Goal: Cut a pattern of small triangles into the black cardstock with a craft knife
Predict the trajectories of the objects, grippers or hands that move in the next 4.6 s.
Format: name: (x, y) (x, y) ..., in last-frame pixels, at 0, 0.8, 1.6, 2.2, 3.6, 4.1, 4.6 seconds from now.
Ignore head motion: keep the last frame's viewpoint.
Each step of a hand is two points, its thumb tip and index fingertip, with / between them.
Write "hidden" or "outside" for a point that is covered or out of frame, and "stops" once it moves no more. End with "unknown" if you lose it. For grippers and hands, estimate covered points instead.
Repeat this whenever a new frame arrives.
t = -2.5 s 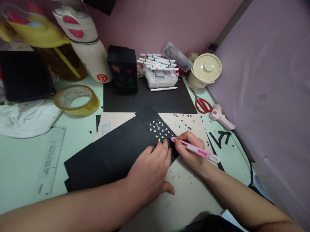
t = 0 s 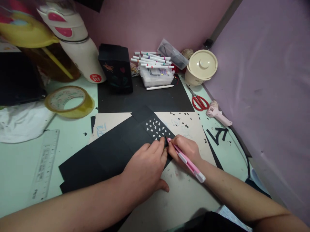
pink craft knife: (186, 159) (199, 140) (192, 143) (192, 142) (190, 138) stops
left hand: (168, 187)/(166, 148) (165, 196)/(166, 156) (163, 196)/(164, 162) (162, 195)/(165, 161) (161, 193)/(165, 161) (162, 191)/(164, 161) (162, 190)/(165, 160)
right hand: (171, 145)/(174, 152) (178, 139)/(176, 136) (175, 146)/(176, 147) (175, 146)/(176, 146) (175, 144)/(177, 145) (175, 144)/(177, 145) (177, 142)/(178, 143)

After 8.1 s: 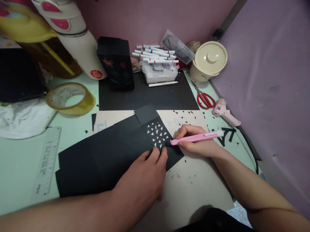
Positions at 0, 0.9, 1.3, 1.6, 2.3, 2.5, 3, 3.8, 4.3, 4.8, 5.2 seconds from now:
pink craft knife: (196, 138) (182, 151) (202, 129) (210, 118) (210, 127) (210, 124) (196, 143) (191, 145) (190, 148) (189, 155) (188, 161)
left hand: (161, 192)/(165, 162) (162, 184)/(166, 158) (161, 187)/(168, 156) (159, 194)/(165, 158) (164, 196)/(169, 159) (163, 203)/(166, 161) (163, 202)/(167, 160) (166, 201)/(169, 160) (166, 202)/(170, 160) (166, 200)/(170, 160) (167, 199)/(168, 158)
right hand: (177, 142)/(179, 142) (172, 146)/(167, 147) (191, 122)/(188, 122) (202, 109)/(201, 106) (194, 119)/(187, 115) (195, 117)/(189, 116) (175, 139)/(173, 142) (171, 144)/(170, 145) (171, 145)/(169, 147) (170, 150)/(169, 153) (170, 151)/(168, 157)

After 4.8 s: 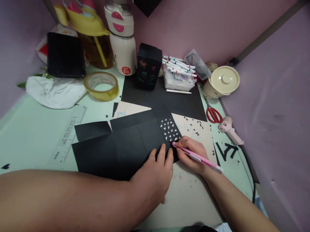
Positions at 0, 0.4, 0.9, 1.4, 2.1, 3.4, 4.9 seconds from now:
pink craft knife: (196, 157) (194, 162) (196, 165) (198, 166) (197, 162) (195, 166) (202, 156)
right hand: (178, 149)/(178, 151) (178, 150)/(177, 154) (179, 150)/(177, 156) (180, 150)/(180, 158) (180, 152)/(179, 155) (178, 150)/(181, 159) (184, 148)/(183, 146)

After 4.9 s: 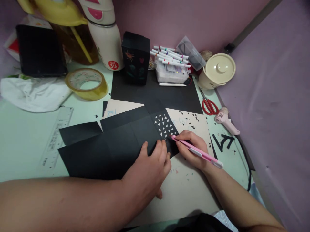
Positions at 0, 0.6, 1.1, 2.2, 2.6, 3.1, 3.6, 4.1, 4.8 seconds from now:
pink craft knife: (196, 151) (203, 147) (188, 150) (183, 159) (182, 160) (174, 164) (177, 166) (178, 166) (180, 167)
black cardstock with triangle cutouts: (121, 144) (121, 147) (121, 148) (125, 159) (125, 160) stops
left hand: (163, 194)/(169, 155) (161, 190)/(164, 146) (160, 188)/(165, 143) (153, 139)/(154, 143) (153, 139)/(155, 142) (148, 137)/(161, 136) stops
right hand: (178, 143)/(177, 142) (180, 140)/(181, 141) (171, 139)/(171, 140) (167, 144)/(168, 144) (167, 144)/(167, 146) (165, 143)/(164, 148) (166, 145)/(167, 153) stops

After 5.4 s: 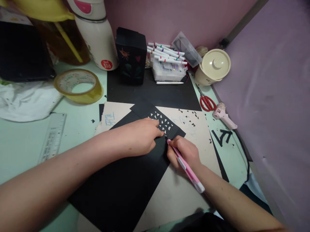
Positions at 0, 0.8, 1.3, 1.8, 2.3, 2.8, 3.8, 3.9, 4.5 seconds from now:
pink craft knife: (185, 165) (201, 132) (194, 135) (193, 134) stops
left hand: (152, 140)/(163, 136) (150, 146)/(166, 140) stops
right hand: (170, 144)/(171, 152) (181, 134)/(179, 134) (176, 137)/(176, 139) (175, 137)/(176, 139) (177, 137)/(177, 138) (178, 136)/(179, 137) (175, 137)/(175, 138) (175, 137)/(175, 138) (177, 137)/(177, 137)

